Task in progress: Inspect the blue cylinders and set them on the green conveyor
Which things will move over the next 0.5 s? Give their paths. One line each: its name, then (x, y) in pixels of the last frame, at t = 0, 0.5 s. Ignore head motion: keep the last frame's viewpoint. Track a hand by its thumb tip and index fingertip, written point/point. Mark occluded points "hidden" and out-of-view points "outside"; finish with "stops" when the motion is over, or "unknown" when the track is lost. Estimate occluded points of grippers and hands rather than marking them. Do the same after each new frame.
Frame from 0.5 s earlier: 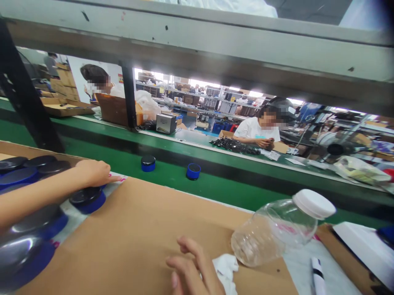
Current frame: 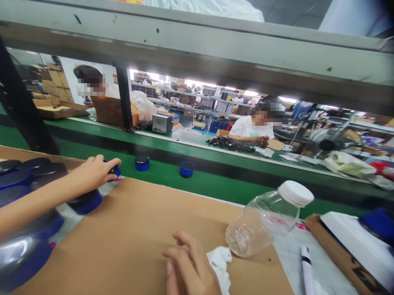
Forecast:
blue cylinder with black top: (114, 171) (177, 247)
left hand: (118, 170)/(117, 165) (154, 230)/(168, 224)

